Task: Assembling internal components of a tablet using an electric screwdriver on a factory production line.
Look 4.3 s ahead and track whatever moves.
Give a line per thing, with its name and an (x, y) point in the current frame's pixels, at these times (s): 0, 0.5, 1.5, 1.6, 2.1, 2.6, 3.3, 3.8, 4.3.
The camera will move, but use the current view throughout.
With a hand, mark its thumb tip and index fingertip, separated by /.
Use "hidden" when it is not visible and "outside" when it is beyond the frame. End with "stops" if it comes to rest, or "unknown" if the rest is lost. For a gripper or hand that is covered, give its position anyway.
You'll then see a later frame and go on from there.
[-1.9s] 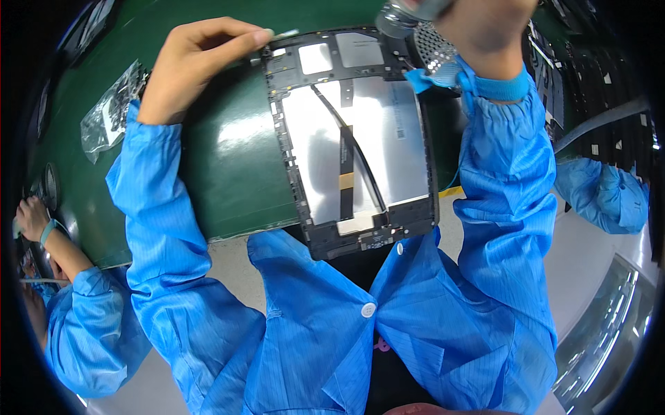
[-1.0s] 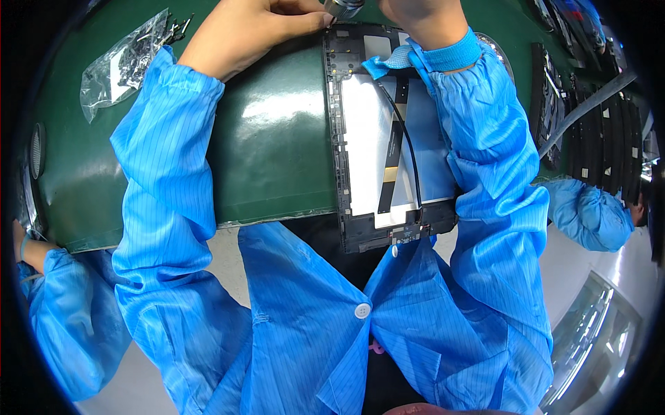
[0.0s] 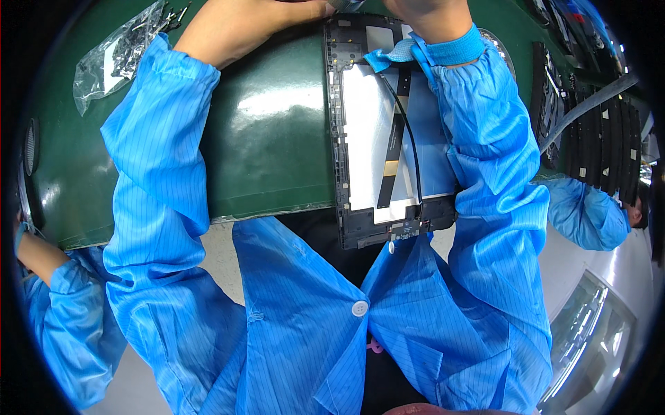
electric screwdriver: (348, 4) outside outside outside outside outside outside hidden hidden
left hand: (326, 12)/(322, 10) (321, 11)/(315, 11) (337, 28)/(327, 10) (336, 26)/(325, 10) (335, 25)/(329, 10) (329, 25)/(323, 9) outside (302, 9)/(299, 8) (308, 7)/(303, 7)

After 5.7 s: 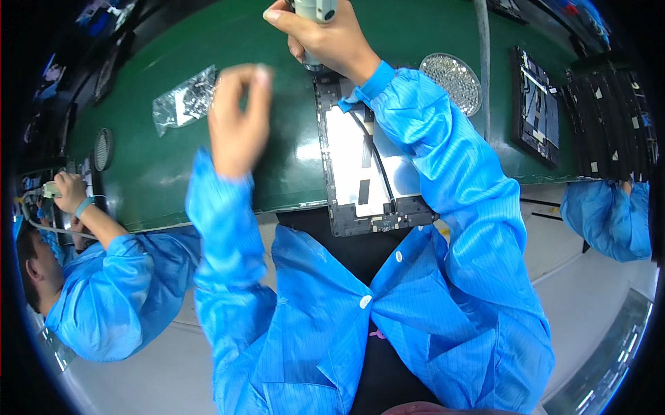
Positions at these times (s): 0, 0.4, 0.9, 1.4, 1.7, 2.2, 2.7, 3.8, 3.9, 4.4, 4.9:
electric screwdriver: (315, 12) (467, 0) (505, 1) outside (470, 9) (487, 45) (498, 30) (484, 30) (452, 44) (441, 59) (490, 50)
open tablet assembly: (369, 154) (344, 118) outside outside outside outside outside outside outside outside hidden
open tablet assembly: hidden hidden outside outside outside (365, 39) (349, 157) (360, 149) stops
left hand: (273, 86)/(268, 77) (348, 198)/(335, 152) (262, 8)/outside outside outside (247, 47)/(211, 30) (312, 171)/(269, 119) (196, 111)/(196, 101) (185, 104)/(186, 92) (258, 53)/(264, 41) (266, 55)/(269, 42)
right hand: (264, 13)/(270, 21) outside (474, 2)/outside (456, 2)/outside (447, 9)/(451, 3) outside (472, 3)/(462, 2) (455, 8)/(446, 3) (441, 5)/(431, 1) (435, 17)/(420, 19) (500, 14)/(479, 1)

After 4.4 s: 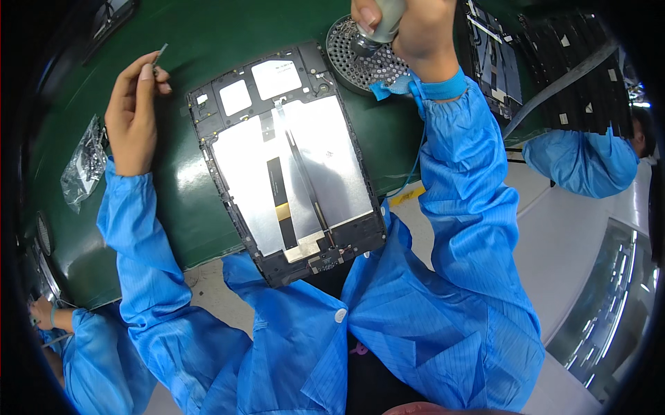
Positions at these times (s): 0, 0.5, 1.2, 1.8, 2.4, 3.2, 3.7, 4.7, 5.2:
electric screwdriver: (382, 19) (452, 1) (388, 23) (388, 24) (415, 2) (186, 57) (192, 77) (191, 91) (202, 83)
small circuit strip: (160, 54) (166, 54) (175, 52) (180, 52) (192, 63) hidden hidden hidden hidden
left hand: (149, 70)/(157, 52) (159, 69)/(161, 51) (162, 73)/(164, 58) (163, 71)/(166, 55) (171, 80)/(177, 75) (211, 84)/(211, 70) (198, 84)/(203, 78) (206, 86)/(210, 78) (211, 79)/(216, 70)
right hand: outside outside outside outside outside outside/(121, 12) outside/(127, 21) outside/(127, 19) outside/(138, 0)

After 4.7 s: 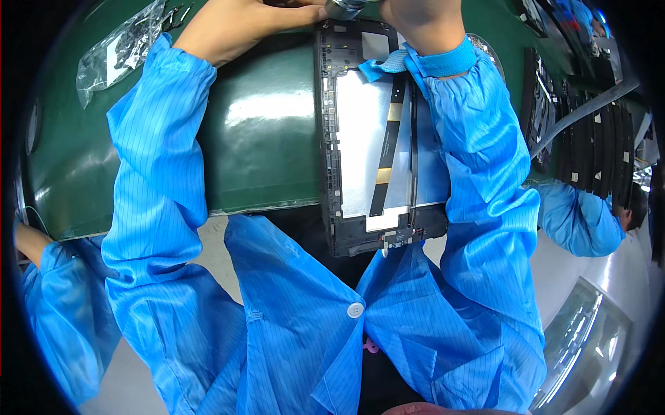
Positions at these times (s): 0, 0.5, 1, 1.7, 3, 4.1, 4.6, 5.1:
electric screwdriver: (346, 7) (351, 8) (347, 9) outside (578, 41) (542, 25) (540, 34) (546, 35)
open tablet assembly: (384, 137) (384, 137) (384, 137) (384, 137) (367, 110) outside outside outside
left hand: (321, 17)/(324, 13) (327, 14)/(331, 10) (330, 14)/(330, 11) (330, 16)/(329, 12) (369, 214)/(354, 154) outside outside unknown

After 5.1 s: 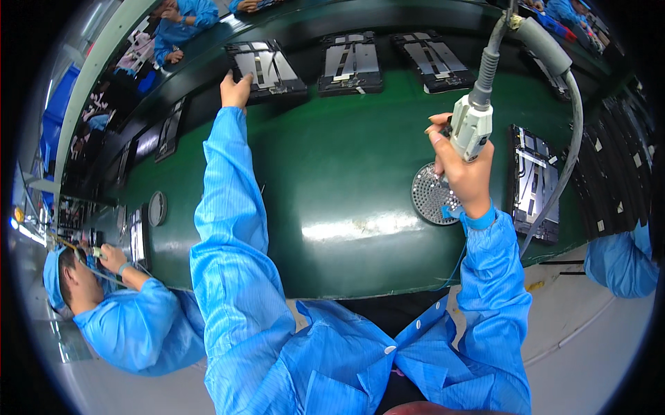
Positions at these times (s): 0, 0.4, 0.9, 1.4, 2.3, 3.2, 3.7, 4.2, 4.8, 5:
electric screwdriver: (470, 127) (488, 113) (486, 114) (480, 169) (444, 183) (445, 178) (403, 176) (334, 182) (342, 184) (339, 186)
open tablet assembly: (265, 70) (313, 204) (368, 242) stops
small circuit strip: hidden hidden hidden hidden (303, 139) (297, 142) (331, 171) hidden hidden hidden
left hand: (251, 73)/(230, 72) (294, 226)/(271, 200) (272, 201)/(263, 191) (251, 156)/(250, 149) (291, 147)/(293, 138) (291, 150)/(291, 138) (316, 171)/(318, 167) (324, 167)/(326, 165) (334, 172)/(336, 167) (332, 176)/(334, 168)
right hand: (432, 134)/(432, 122) (448, 118)/(445, 107) (450, 121)/(440, 111) (476, 125)/(468, 124) (448, 123)/(435, 131) (443, 127)/(433, 131) (406, 122)/(385, 123) (299, 126)/(294, 136) (308, 119)/(305, 131) (303, 129)/(300, 138)

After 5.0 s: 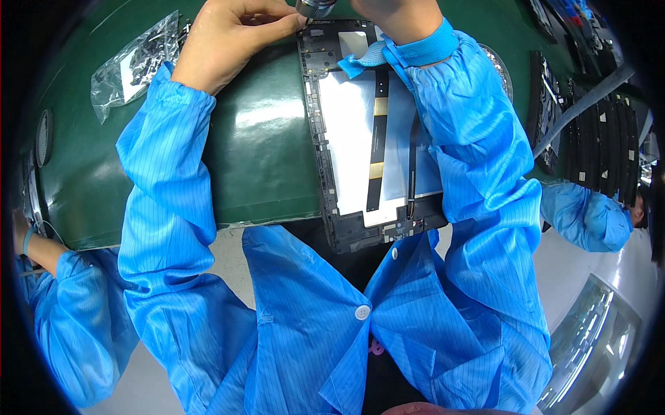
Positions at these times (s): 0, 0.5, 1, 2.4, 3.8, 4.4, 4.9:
electric screwdriver: (316, 7) (311, 21) (313, 21) (324, 8) (320, 17) stops
left hand: (275, 29)/(277, 22) (291, 25)/(289, 25) (292, 24)/(287, 28) (279, 24)/(279, 24) unknown

